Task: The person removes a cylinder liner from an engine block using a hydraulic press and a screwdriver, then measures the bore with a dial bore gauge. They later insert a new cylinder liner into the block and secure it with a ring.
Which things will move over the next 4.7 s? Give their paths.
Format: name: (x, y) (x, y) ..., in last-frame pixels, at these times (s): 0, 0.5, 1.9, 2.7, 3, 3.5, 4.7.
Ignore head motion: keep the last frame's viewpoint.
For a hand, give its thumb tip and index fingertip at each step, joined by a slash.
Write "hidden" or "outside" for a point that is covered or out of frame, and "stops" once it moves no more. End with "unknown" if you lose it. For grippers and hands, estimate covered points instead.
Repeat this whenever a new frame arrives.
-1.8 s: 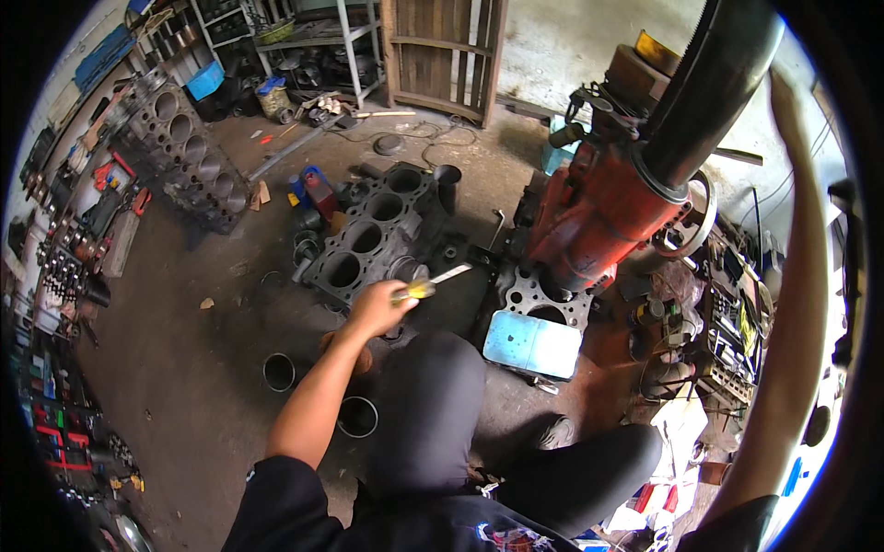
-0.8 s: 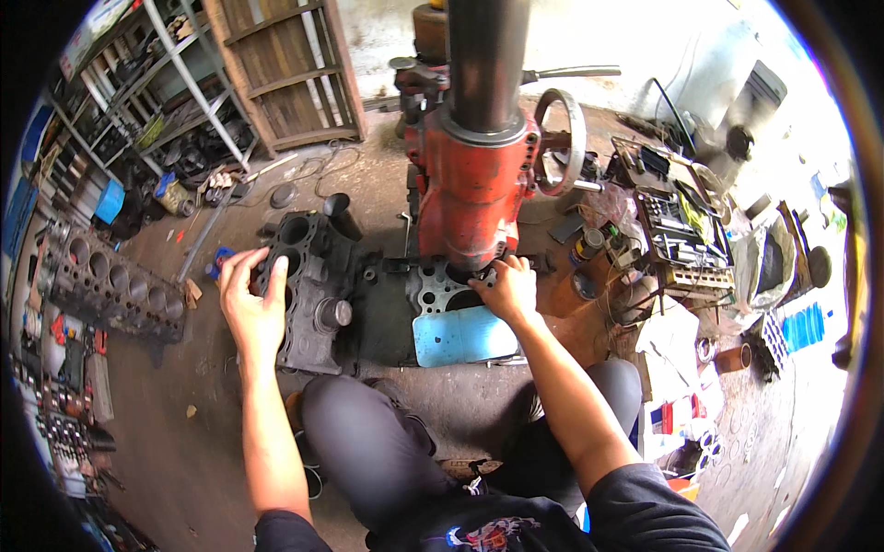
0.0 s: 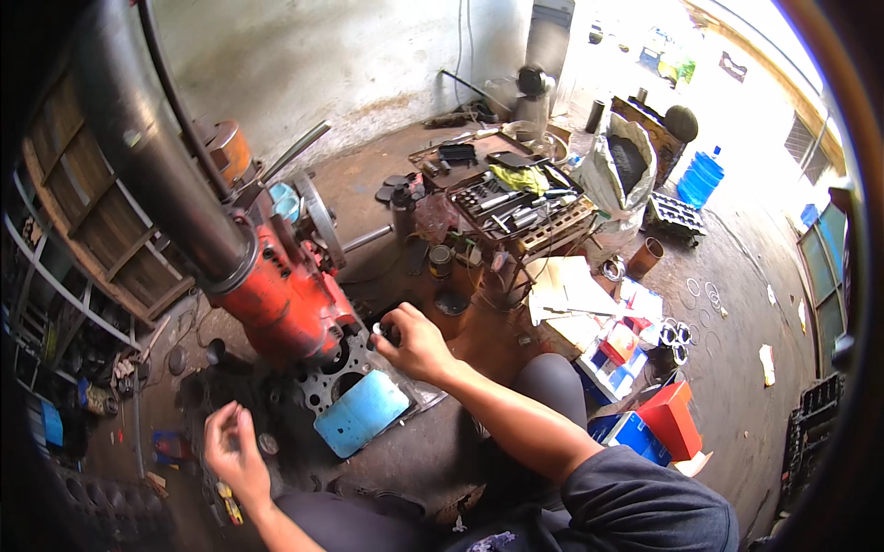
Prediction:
short steel cylindrical cutter holder: (380, 330) (528, 184) (431, 165) hidden hidden hidden hidden
steel micrometer with blue frame: hidden hidden hidden hidden (492, 209) (493, 207) (494, 229)
left hand: (241, 418)/(235, 409) (297, 514)/(272, 510) (292, 497)/(270, 498) (450, 459)/(459, 457) (414, 476)/(420, 472) (423, 480)/(425, 476) (369, 437)/(367, 422)
right hand: (374, 340)/(387, 326) (523, 189)/(531, 185) (435, 170)/(441, 167) (496, 235)/(502, 239) (530, 214)/(544, 208) (509, 196)/(517, 202) (486, 221)/(515, 171)

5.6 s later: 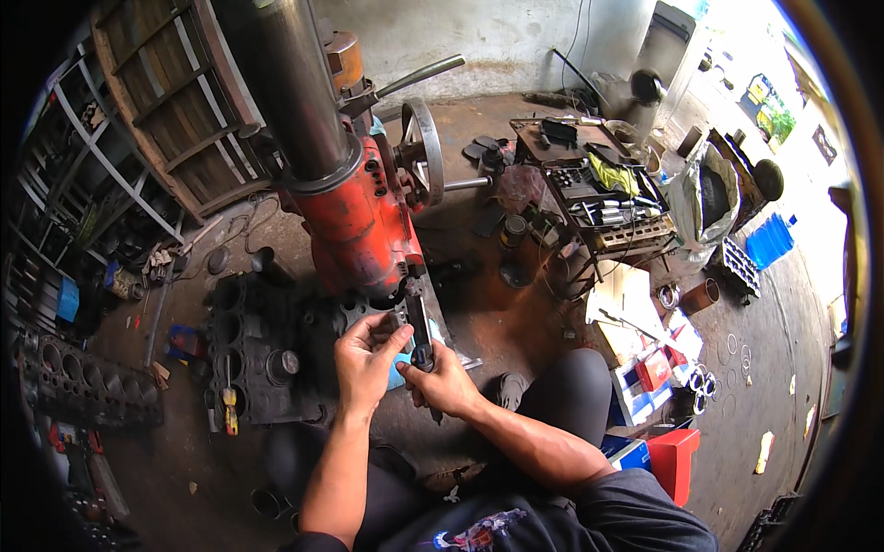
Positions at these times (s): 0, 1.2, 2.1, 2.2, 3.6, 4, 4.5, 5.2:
short steel cylindrical cutter holder: (396, 319) (407, 320) hidden hidden (343, 341) (342, 336) (360, 346) (347, 340)
steel micrometer with blue frame: (420, 338) (417, 351) (324, 389) (324, 387) (334, 354) (351, 364) (339, 347) (352, 359)
hex key: hidden hidden hidden hidden (385, 371) (371, 362) (463, 359) (405, 351)
left hand: (406, 329)/(399, 319) (415, 332)/(399, 323) (267, 339)/(315, 297) (264, 341)/(312, 300) (342, 355)/(344, 315) (328, 339)/(341, 308) (343, 343)/(338, 320) (317, 347)/(333, 318)
right hand: (398, 365)/(408, 358) (397, 373)/(411, 367) (589, 218)/(591, 218) (589, 218)/(592, 218) (389, 374)/(385, 379) (395, 379)/(382, 361) (382, 364)/(386, 352) (376, 357)/(380, 348)

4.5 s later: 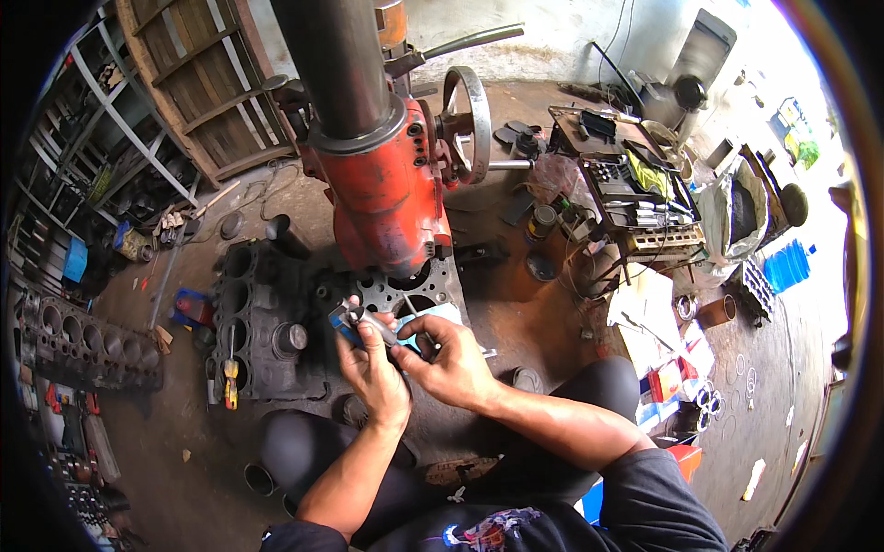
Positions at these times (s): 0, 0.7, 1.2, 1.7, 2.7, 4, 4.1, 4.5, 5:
short steel cylindrical cutter holder: (378, 330) (365, 323) (367, 322) (375, 319) (375, 313) (370, 315) (376, 318) (344, 310) (276, 320)
steel micrometer with blue frame: (354, 328) (371, 342) (376, 344) (386, 345) (389, 348) (377, 343) (360, 328) (377, 346) (318, 362)
hex key: (488, 353) (428, 340) (406, 304) (435, 335) (410, 300) (418, 300) (415, 297) (443, 333) (378, 382)
left hand: (360, 325)/(356, 299) (332, 328)/(351, 297) (335, 323)/(350, 298) (347, 317)/(359, 295) (345, 314)/(360, 291) (338, 312)/(359, 285) (350, 315)/(363, 288) (304, 306)/(340, 274) (235, 313)/(277, 271)
right hand: (400, 351)/(405, 338) (396, 345)/(400, 334) (398, 341)/(400, 333) (400, 339)/(403, 336) (400, 331)/(402, 330) (396, 349)/(402, 325) (399, 345)/(404, 326) (406, 350)/(410, 341) (398, 408)/(395, 419)

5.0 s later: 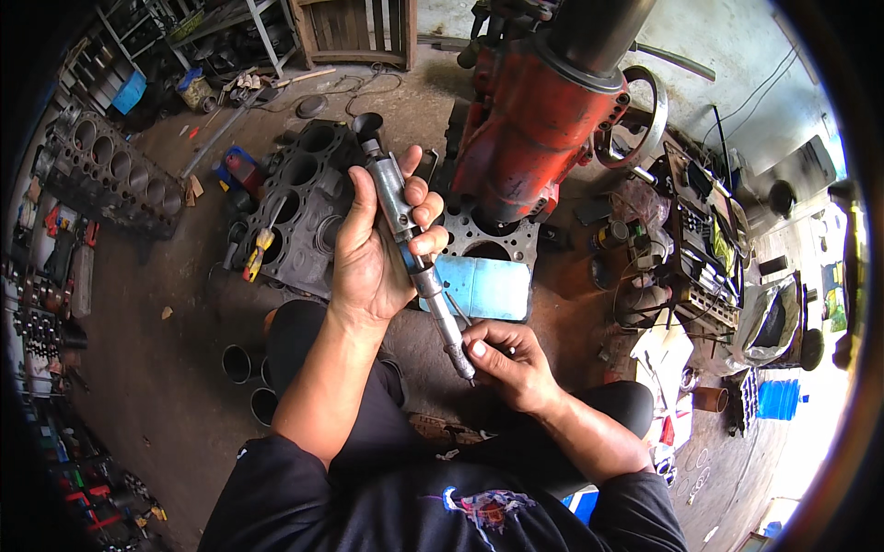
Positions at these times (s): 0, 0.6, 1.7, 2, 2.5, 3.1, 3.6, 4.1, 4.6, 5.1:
short steel cylindrical cutter holder: (392, 197) (393, 199) (396, 199) (396, 199) (480, 253) (478, 256) (458, 241) (465, 247) (483, 284) (397, 203)
steel micrometer with blue frame: (416, 262) (417, 263) (418, 263) (419, 262) (458, 241) (469, 272) (473, 287) (466, 288) (472, 280) (426, 263)
hex key: (457, 309) (458, 314) hidden hidden (526, 245) (530, 252) (529, 282) (502, 303) (491, 323) (500, 339)
right hand: (470, 344)/(455, 355) (464, 352)/(454, 359) (458, 360)/(451, 370) (459, 356)/(454, 363) (472, 288)/(492, 277) (481, 297)/(498, 283) (510, 291)/(512, 270) (497, 320)/(500, 293) (490, 331)/(478, 320) (458, 346)/(469, 325)

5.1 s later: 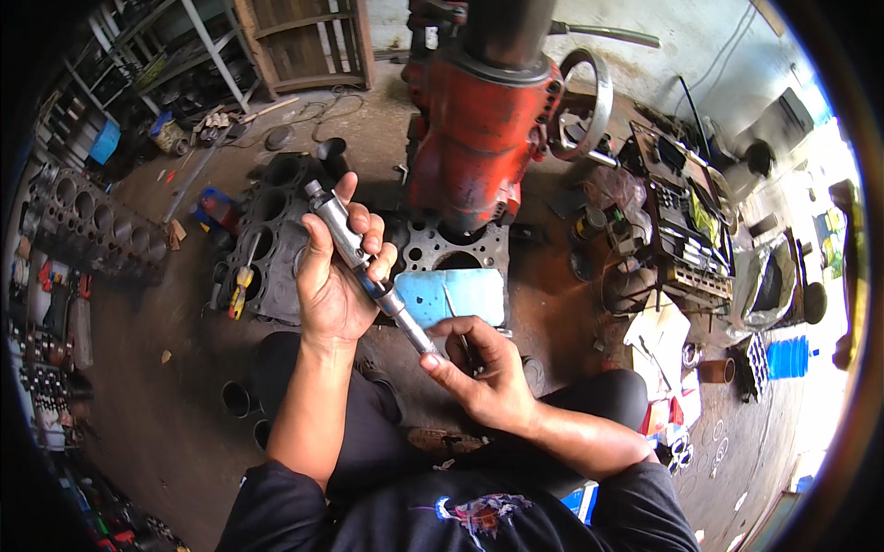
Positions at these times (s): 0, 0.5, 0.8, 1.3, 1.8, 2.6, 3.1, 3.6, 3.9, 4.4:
short steel cylindrical cutter holder: (343, 233) (324, 228) (327, 228) (331, 229) (333, 231) (338, 235) (341, 238) (425, 276) (426, 276) (400, 261)
steel micrometer with blue frame: (378, 287) (359, 283) (362, 285) (365, 287) (366, 288) (372, 285) (374, 293) (395, 266) (398, 267) (404, 299)
hex key: (466, 351) (440, 353) (425, 355) (401, 357) hidden hidden hidden (464, 258) (465, 258) (451, 305)
right hand: (423, 363)/(433, 341) (428, 363)/(425, 377) (440, 357)/(418, 386) (437, 360)/(411, 391) (432, 361)/(414, 388) (423, 375)/(421, 383) (462, 311)/(450, 308) (431, 306)/(442, 293) (430, 306)/(445, 297) (456, 312)/(445, 305)

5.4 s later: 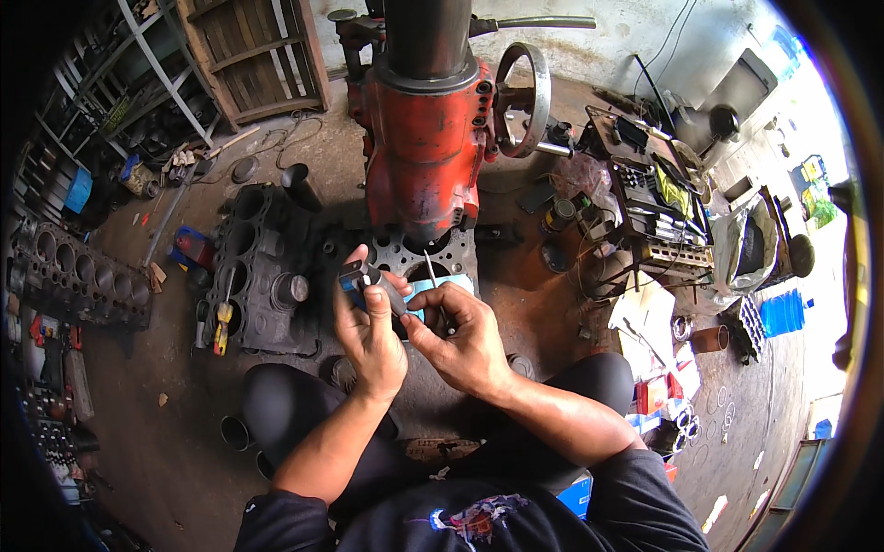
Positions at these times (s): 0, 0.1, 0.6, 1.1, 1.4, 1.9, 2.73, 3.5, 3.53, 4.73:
short steel cylindrical cutter holder: (388, 293) (390, 294) (395, 299) (399, 298) (401, 300) (401, 301) (356, 280) (389, 337) (391, 335) (298, 259)
steel micrometer with blue frame: (359, 287) (360, 287) (364, 293) (368, 292) (369, 293) (369, 294) (375, 326) (384, 332) (387, 330) (338, 304)
hex key: (431, 273) (429, 274) (428, 278) (428, 280) (428, 279) (428, 280) (417, 320) (437, 351) (439, 348) (403, 333)
left hand: (371, 286)/(366, 249) (374, 291)/(365, 251) (380, 300)/(370, 254) (386, 300)/(376, 257) (388, 302)/(379, 258) (387, 302)/(379, 259) (312, 269)/(358, 230) (411, 367)/(403, 288) (417, 373)/(405, 292) (253, 260)/(301, 204)
right hand: (408, 323)/(414, 308) (408, 326)/(414, 309) (404, 328)/(415, 314) (410, 329)/(419, 316) (410, 330)/(421, 318) (411, 331)/(421, 318) (420, 335)/(412, 318) (428, 379)/(417, 361) (428, 382)/(419, 363) (405, 374)/(406, 378)

